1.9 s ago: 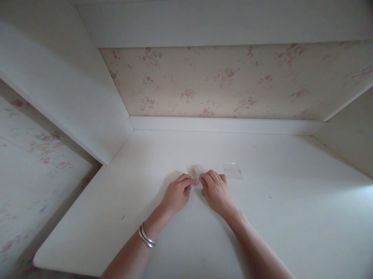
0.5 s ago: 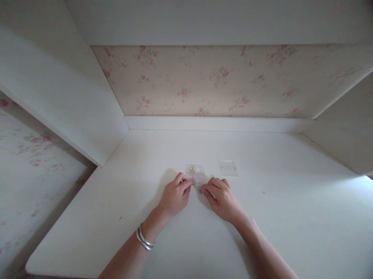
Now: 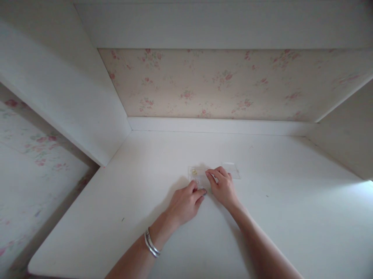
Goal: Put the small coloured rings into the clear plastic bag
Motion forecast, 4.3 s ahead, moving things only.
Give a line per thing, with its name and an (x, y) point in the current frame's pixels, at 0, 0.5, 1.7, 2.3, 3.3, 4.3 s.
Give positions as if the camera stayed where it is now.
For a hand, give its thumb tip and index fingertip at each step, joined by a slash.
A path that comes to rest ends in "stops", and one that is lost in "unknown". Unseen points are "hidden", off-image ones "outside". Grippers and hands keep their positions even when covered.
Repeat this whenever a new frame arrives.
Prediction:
small blue rings: (205, 191) (204, 191) hidden (201, 173) stops
left hand: (203, 198)/(206, 193) (201, 196)/(204, 196) (199, 171)/(201, 171) (197, 191)/(200, 193) (202, 198)/(203, 199) (204, 174)/(204, 174)
right hand: (209, 174)/(206, 173) (213, 175)/(209, 176) (206, 195)/(206, 199) (207, 195)/(205, 198) (207, 174)/(204, 172) (206, 198)/(203, 202)

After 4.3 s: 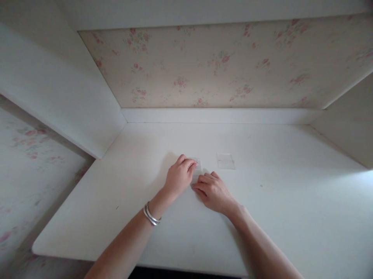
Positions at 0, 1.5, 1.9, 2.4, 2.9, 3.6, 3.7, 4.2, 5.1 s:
left hand: (195, 165)/(196, 165) (193, 190)/(194, 189) (192, 189)/(194, 192) (197, 166)/(198, 168) (203, 178)/(202, 180) (204, 186)/(206, 188) (203, 185)/(206, 186) (197, 176)/(199, 176) (206, 192)/(207, 194)
right hand: (197, 188)/(194, 192) (201, 165)/(198, 164) (210, 165)/(207, 166) (211, 163)/(207, 164) (211, 163)/(206, 164) (210, 163)/(206, 164) (208, 165)/(205, 167) (207, 182)/(205, 183) (203, 167)/(201, 169)

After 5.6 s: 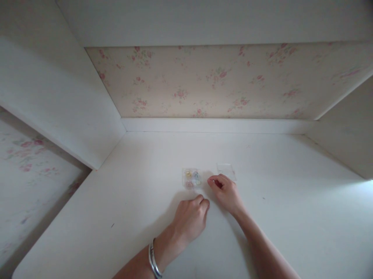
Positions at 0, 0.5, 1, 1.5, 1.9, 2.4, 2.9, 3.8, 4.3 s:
clear plastic lid: (226, 172) (226, 172) (226, 172) (226, 172) (226, 172) (220, 169) (205, 175) (196, 181) (195, 180)
left hand: (207, 206)/(207, 210) (201, 201)/(203, 202) (191, 181)/(193, 182) (186, 183)/(186, 183) (185, 181)/(186, 177) (187, 184)/(187, 177) (188, 184)/(188, 176) (194, 191)/(190, 173) (192, 189)/(190, 175)
right hand: (210, 180)/(208, 183) (205, 187)/(200, 182) (210, 181)/(205, 180) (208, 182)/(203, 183) (222, 175)/(227, 167) (227, 175)/(224, 173) (219, 173)/(217, 170) (207, 180)/(204, 178) (206, 182)/(202, 178)

